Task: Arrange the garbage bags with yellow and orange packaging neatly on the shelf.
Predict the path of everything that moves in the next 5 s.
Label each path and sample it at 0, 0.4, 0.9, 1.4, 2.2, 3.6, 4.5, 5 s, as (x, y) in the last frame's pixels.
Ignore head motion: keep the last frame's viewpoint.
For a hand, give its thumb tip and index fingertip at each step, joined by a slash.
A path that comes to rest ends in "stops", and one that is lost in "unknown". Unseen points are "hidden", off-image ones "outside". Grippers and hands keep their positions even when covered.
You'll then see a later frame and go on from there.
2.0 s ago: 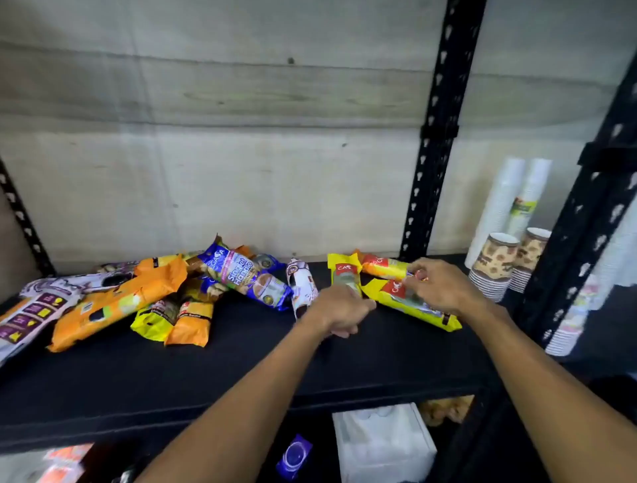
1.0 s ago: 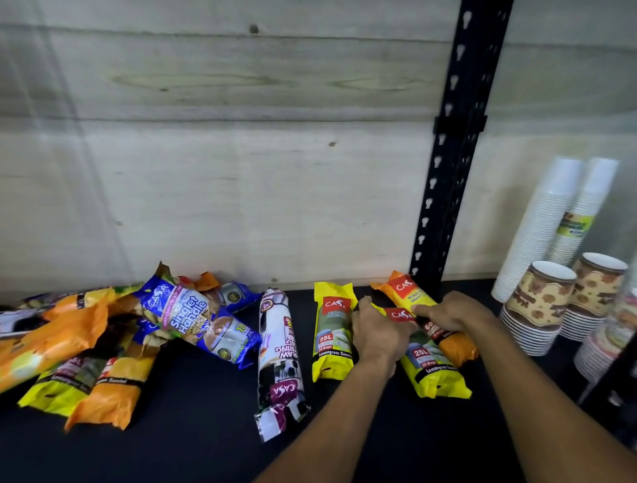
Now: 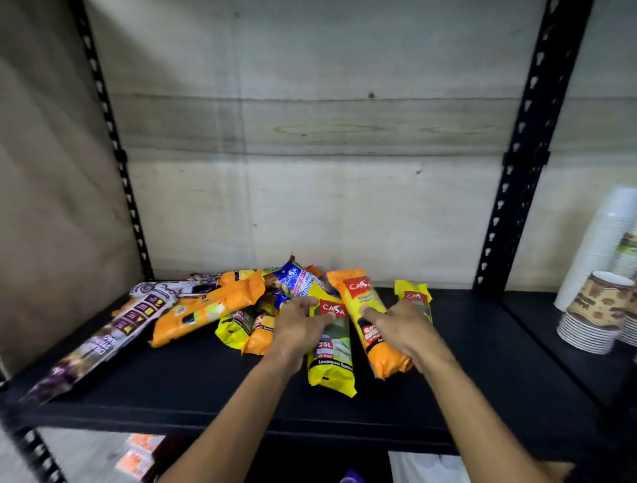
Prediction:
yellow garbage bag pack: (330, 344) (306, 365) (308, 366) (301, 362) stops
orange garbage bag pack: (368, 322) (336, 352) (339, 361) (343, 367) stops
purple and white drawstring bag pack: (376, 321) (376, 321) (376, 321) (375, 326) (379, 318) (473, 299) (494, 329) (496, 336)
left hand: (335, 315)/(320, 303) (307, 337)/(294, 328) (308, 332)/(294, 332) (266, 270)/(261, 275) (337, 271)/(326, 264) (445, 269)/(429, 256) (470, 294)/(464, 291) (334, 275)/(332, 275)
right hand: (360, 306)/(378, 329) (330, 337)/(362, 332) (328, 348)/(359, 341) (368, 302)/(386, 315) (368, 288)/(383, 291) (480, 310)/(493, 322) (486, 330)/(519, 332) (323, 307)/(343, 289)

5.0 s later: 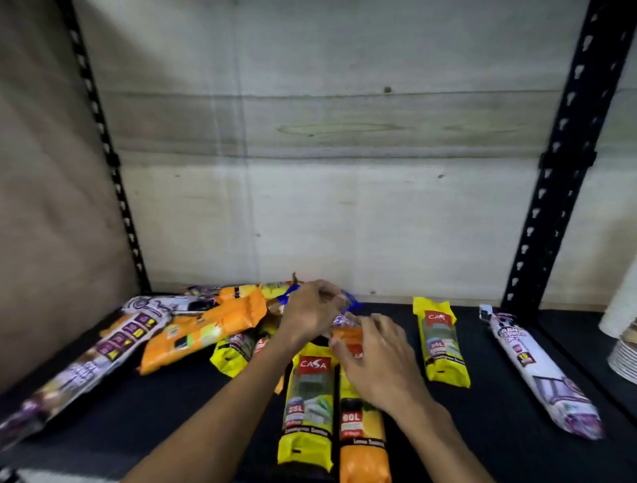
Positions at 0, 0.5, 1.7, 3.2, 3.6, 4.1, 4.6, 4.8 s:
purple and white drawstring bag pack: (542, 373) (542, 373) (542, 373) (542, 373) (533, 363) (545, 374) (553, 384) (562, 384)
purple and white drawstring bag pack: (90, 368) (70, 377) (301, 336) (487, 358) (484, 351) (487, 363) (508, 383) (508, 383)
left hand: (344, 295)/(343, 295) (156, 330)/(142, 318) (290, 356)/(294, 314) (387, 394)/(383, 377) stops
right hand: (332, 336)/(355, 312) (273, 370)/(306, 336) (362, 309)/(335, 325) (475, 383)/(516, 371) (488, 355)/(503, 336) (489, 366)/(502, 343) (519, 357)/(535, 347) (534, 363)/(543, 348)

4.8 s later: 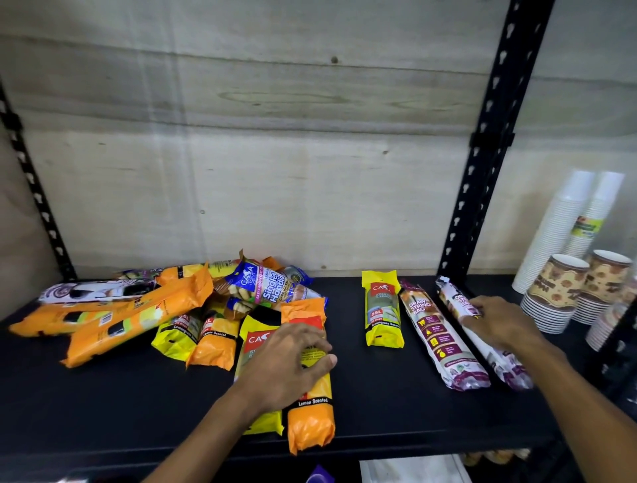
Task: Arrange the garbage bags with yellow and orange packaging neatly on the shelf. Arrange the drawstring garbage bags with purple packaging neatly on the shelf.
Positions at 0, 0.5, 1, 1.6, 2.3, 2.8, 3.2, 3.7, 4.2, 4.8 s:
purple and white drawstring bag pack: (483, 334) (477, 333) (465, 328) (442, 314) stops
purple and white drawstring bag pack: (442, 337) (442, 337) (439, 343) (431, 329) stops
purple and white drawstring bag pack: (98, 291) (98, 291) (98, 291) (98, 291) (118, 290) (121, 295) (109, 278) (77, 236) (221, 265) (374, 263)
left hand: (337, 354)/(334, 342) (337, 354)/(334, 342) (325, 337)/(324, 330) (168, 309)/(171, 307) (99, 271)/(62, 290) (112, 278)/(70, 289) (106, 263)/(82, 253) (76, 210)/(38, 182) (222, 233)/(206, 201) (354, 273)/(341, 256)
right hand: (461, 318)/(469, 306) (466, 305)/(463, 318) (404, 290)/(412, 282) (229, 342)/(261, 318) (227, 345)/(254, 322) (222, 343)/(254, 318) (229, 356)/(253, 358) (230, 333)/(256, 317) (241, 300)/(246, 299) (441, 236)/(409, 252)

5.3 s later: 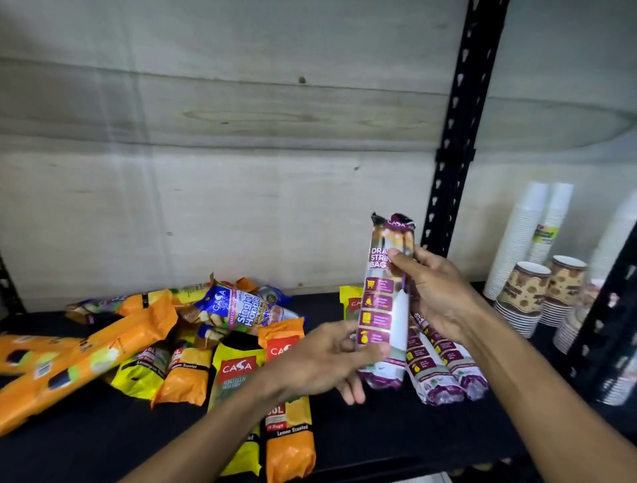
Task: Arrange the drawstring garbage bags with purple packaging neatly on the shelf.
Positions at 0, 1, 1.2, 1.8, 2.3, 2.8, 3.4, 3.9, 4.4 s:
yellow garbage bag pack: (351, 303) (351, 303) (351, 303) (351, 303) (359, 317) (375, 342) (387, 350) stops
yellow garbage bag pack: (236, 403) (236, 403) (236, 403) (236, 403) (236, 403) (236, 403) (239, 407) (221, 397) (332, 351)
purple and white drawstring bag pack: (426, 367) (426, 367) (426, 367) (421, 344) stops
purple and white drawstring bag pack: (386, 301) (442, 341) (443, 339) (446, 337) stops
left hand: (387, 348)/(383, 335) (456, 351)/(424, 320) (457, 353)/(431, 326) (430, 349)/(421, 341) (314, 370)/(302, 340) (314, 368)/(302, 340) (247, 382)/(216, 372) (242, 384)/(207, 356) (303, 352)/(300, 334)
right hand: (387, 255)/(379, 255) (420, 301)/(420, 310) (422, 303)/(419, 313) (418, 293)/(422, 297) (339, 325)/(350, 312) (370, 351)/(369, 335) (274, 367)/(294, 347) (277, 347)/(286, 344) (328, 320)/(339, 326)

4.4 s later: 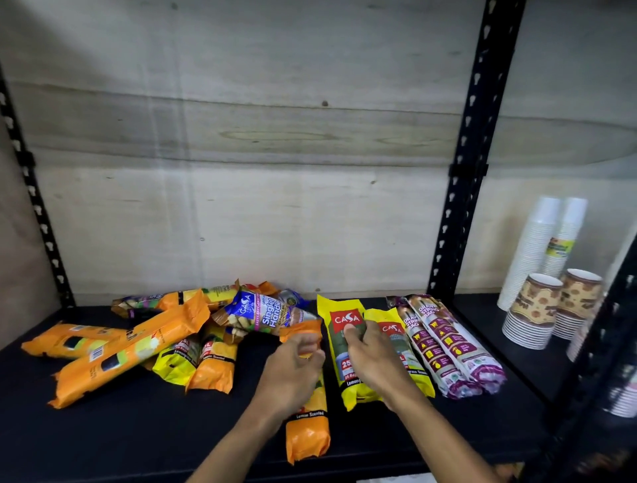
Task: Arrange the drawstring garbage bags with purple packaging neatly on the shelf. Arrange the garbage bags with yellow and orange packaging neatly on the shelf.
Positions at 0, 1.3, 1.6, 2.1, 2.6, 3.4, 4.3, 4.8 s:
yellow garbage bag pack: (402, 349) (390, 333) (398, 340) stops
yellow garbage bag pack: (347, 351) (363, 350) (361, 348) (363, 355) stops
orange garbage bag pack: (131, 350) (131, 350) (131, 350) (131, 350) (141, 346) (129, 324) (56, 401) (45, 398)
yellow garbage bag pack: (177, 359) (177, 359) (177, 359) (177, 359) (177, 359) (177, 359) (177, 359) (202, 333)
left hand: (322, 348)/(319, 332) (372, 361)/(357, 335) (328, 343)/(319, 327) (177, 354)/(150, 361) (173, 343)/(146, 352) (94, 365)/(82, 334) (24, 408)/(32, 403) (50, 381)/(30, 366)
right hand: (345, 321)/(355, 327) (384, 335)/(391, 322) (352, 330)/(364, 319) (248, 360)/(268, 319) (217, 318)/(237, 298) (114, 284)/(143, 289) (35, 358)/(66, 334) (148, 357)/(175, 317)

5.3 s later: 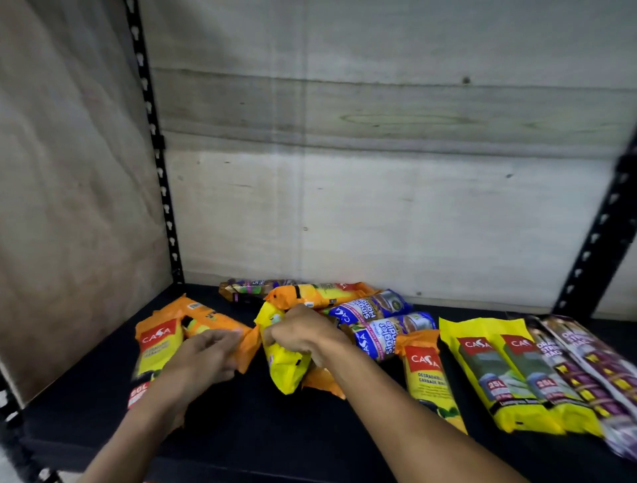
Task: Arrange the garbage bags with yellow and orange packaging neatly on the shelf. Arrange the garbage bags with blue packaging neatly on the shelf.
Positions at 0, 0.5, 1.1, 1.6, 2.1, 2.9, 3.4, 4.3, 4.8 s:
yellow garbage bag pack: (284, 351) (323, 353) (470, 338) (535, 353) (529, 355) (528, 348) (532, 354) stops
blue garbage bag pack: (388, 334) (388, 334) (388, 334) (388, 334) (388, 334) (388, 334) (392, 338) (340, 332) (263, 393)
left hand: (240, 330)/(241, 336) (303, 314)/(302, 314) (433, 288)/(447, 303) (527, 307)/(511, 319) (506, 316)/(480, 311) (516, 341)/(498, 332) (382, 318)/(362, 305) (326, 347)/(312, 334) (249, 413)/(229, 398)
right hand: (266, 337)/(283, 329) (324, 334)/(314, 346) (483, 342)/(467, 344) (520, 363)/(530, 355) (524, 345)/(541, 356) (527, 338)/(535, 348) (446, 306)/(452, 299) (371, 288)/(378, 275) (280, 335)/(287, 319)

